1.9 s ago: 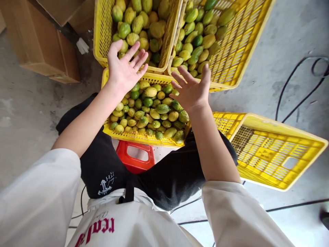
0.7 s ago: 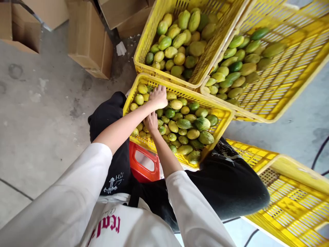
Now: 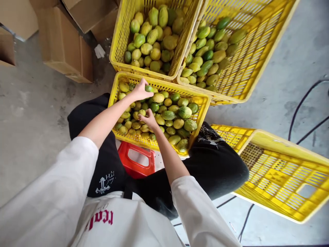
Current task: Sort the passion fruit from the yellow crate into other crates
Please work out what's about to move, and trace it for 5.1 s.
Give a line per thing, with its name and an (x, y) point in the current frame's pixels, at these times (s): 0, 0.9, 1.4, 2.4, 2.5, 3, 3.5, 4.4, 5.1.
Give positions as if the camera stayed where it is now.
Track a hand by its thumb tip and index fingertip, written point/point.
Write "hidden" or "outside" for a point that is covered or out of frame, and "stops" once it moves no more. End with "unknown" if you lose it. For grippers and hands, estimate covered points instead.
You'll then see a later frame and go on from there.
round glossy green fruit: (149, 89) (164, 85) (163, 83) (167, 69) (169, 69) (166, 73) (168, 75) (163, 82) (164, 71)
oval yellow-green fruit: (142, 114) (191, 91) (195, 87) (203, 81) (206, 79) (198, 88) (192, 89) (198, 84) (200, 86)
left hand: (152, 97)/(149, 86) (175, 64)/(175, 79) (176, 67)/(176, 77) (173, 56)/(180, 63) (167, 54)/(182, 62) (163, 55)/(174, 61) (174, 63)/(178, 71) (168, 66)/(172, 68) (165, 49)/(174, 59)
right hand: (136, 114)/(145, 113) (206, 65)/(184, 82) (191, 79)/(191, 79) (227, 73)/(208, 65) (219, 76)/(205, 59) (219, 69)/(202, 75) (195, 74)/(195, 78) (199, 71)/(196, 73) (199, 73)/(200, 75)

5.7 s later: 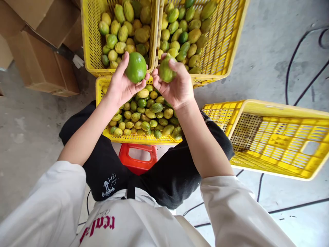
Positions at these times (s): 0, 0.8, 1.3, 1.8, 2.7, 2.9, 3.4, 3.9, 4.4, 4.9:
round glossy green fruit: (136, 67) (131, 68) (140, 74) (140, 76) (139, 74) (137, 68) (138, 75) (134, 76) (139, 71) (136, 73)
oval yellow-green fruit: (167, 69) (171, 65) (167, 67) (164, 72) (165, 77) (169, 67) (166, 73) (172, 73) (172, 64) (165, 74)
left hand: (125, 48)/(139, 54) (125, 47)/(133, 50) (130, 62)/(143, 55) (140, 65)/(145, 61) (134, 60)/(139, 54) (129, 54)/(139, 46) (132, 58)/(144, 58) (131, 59)/(139, 64) (130, 51)/(142, 52) (128, 54)/(142, 52)
right hand: (168, 56)/(164, 55) (170, 48)/(174, 57) (173, 54)/(168, 53) (166, 57)/(165, 59) (171, 55)/(167, 66) (181, 60)/(179, 51) (171, 55)/(165, 61) (170, 59)/(175, 63) (181, 54)/(184, 50) (174, 57)/(171, 58)

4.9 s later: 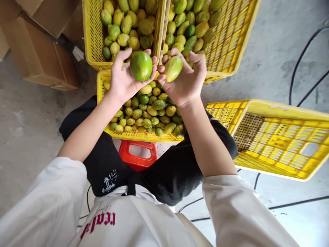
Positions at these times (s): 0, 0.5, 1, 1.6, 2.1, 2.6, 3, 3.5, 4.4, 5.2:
round glossy green fruit: (141, 67) (140, 73) (144, 63) (146, 67) (143, 71) (149, 67) (145, 72) (143, 64) (142, 73) (144, 76)
oval yellow-green fruit: (173, 69) (176, 72) (173, 60) (174, 63) (175, 67) (175, 63) (175, 68) (178, 69) (174, 71) (168, 73)
left hand: (133, 44)/(149, 44) (140, 43)/(146, 57) (137, 48)/(145, 41) (133, 55)/(149, 51) (145, 56)/(147, 58) (146, 62)/(150, 49) (149, 63)/(151, 58) (138, 45)/(147, 53) (142, 61)/(146, 63) (149, 64)/(150, 61)
right hand: (184, 49)/(180, 50) (171, 55)/(178, 58) (186, 54)/(183, 41) (183, 56)/(181, 48) (170, 58)/(174, 56) (180, 56)/(183, 56) (176, 53)/(175, 55) (179, 55)/(186, 57) (169, 57)/(174, 57) (161, 58)/(168, 63)

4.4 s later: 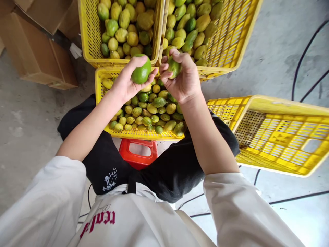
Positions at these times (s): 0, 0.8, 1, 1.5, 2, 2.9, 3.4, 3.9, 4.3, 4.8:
round glossy green fruit: (141, 69) (143, 72) (143, 73) (148, 67) (143, 65) (145, 59) (148, 66) (139, 66) (142, 61) (137, 66)
oval yellow-green fruit: (174, 67) (168, 69) (171, 64) (175, 67) (169, 62) (176, 59) (177, 59) (189, 65) (180, 55) (179, 71)
left hand: (141, 57)/(145, 58) (148, 60)/(149, 56) (146, 57)/(147, 60) (148, 57)/(151, 58) (134, 57)/(146, 49) (138, 49)/(145, 48) (138, 53)/(152, 47) (137, 45)/(145, 47) (132, 51)/(147, 39) (132, 49)/(141, 53)
right hand: (168, 52)/(174, 52) (160, 52)/(168, 59) (170, 47)/(172, 51) (171, 52)/(181, 52) (178, 52)/(182, 46) (176, 46)/(177, 46) (186, 45)/(180, 43) (186, 45)/(190, 49) (195, 44)/(194, 31) (171, 42)/(176, 56)

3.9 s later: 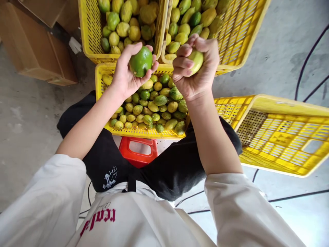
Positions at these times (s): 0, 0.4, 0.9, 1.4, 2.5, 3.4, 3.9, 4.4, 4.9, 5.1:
round glossy green fruit: (141, 61) (144, 56) (139, 62) (138, 42) (137, 56) (135, 57) (140, 52) (133, 61) (132, 37) (134, 58)
oval yellow-green fruit: (194, 61) (185, 49) (184, 67) (186, 54) (191, 60) (185, 65) (175, 54) (176, 71) (184, 49) (175, 70)
left hand: (140, 39)/(148, 41) (134, 44)/(150, 32) (134, 43)/(143, 47) (129, 22)/(143, 29) (137, 26)/(141, 36) (135, 31)/(138, 35) (131, 38)/(143, 33) (127, 38)/(136, 44) (121, 21)/(133, 27) (131, 37)/(135, 47)
right hand: (192, 39)/(196, 44) (202, 38)/(201, 24) (176, 35)/(181, 51) (191, 36)/(196, 36) (189, 41)/(193, 47) (183, 31)/(184, 53) (185, 46)/(189, 37) (172, 55)/(174, 57) (186, 33)/(193, 31) (163, 59)/(176, 55)

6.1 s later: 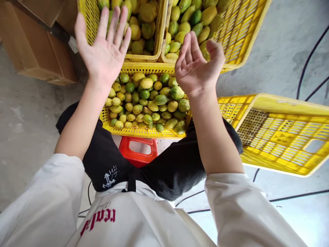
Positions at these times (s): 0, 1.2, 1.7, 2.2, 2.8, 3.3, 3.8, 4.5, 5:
oval yellow fruit: hidden (135, 110) (135, 110) (135, 110) (135, 110) (135, 110) (135, 110) (133, 109) (141, 85)
left hand: (83, 41)/(111, 5) (105, 82)/(108, 83) (122, 87)/(114, 87) unknown
right hand: (205, 40)/(201, 30) (238, 41)/(241, 36) (237, 37)/(232, 31) (228, 39)/(230, 36) (217, 43)/(217, 37) (210, 50)/(212, 43) (208, 49)/(210, 43) (195, 54)/(196, 48) (187, 62)/(193, 54)

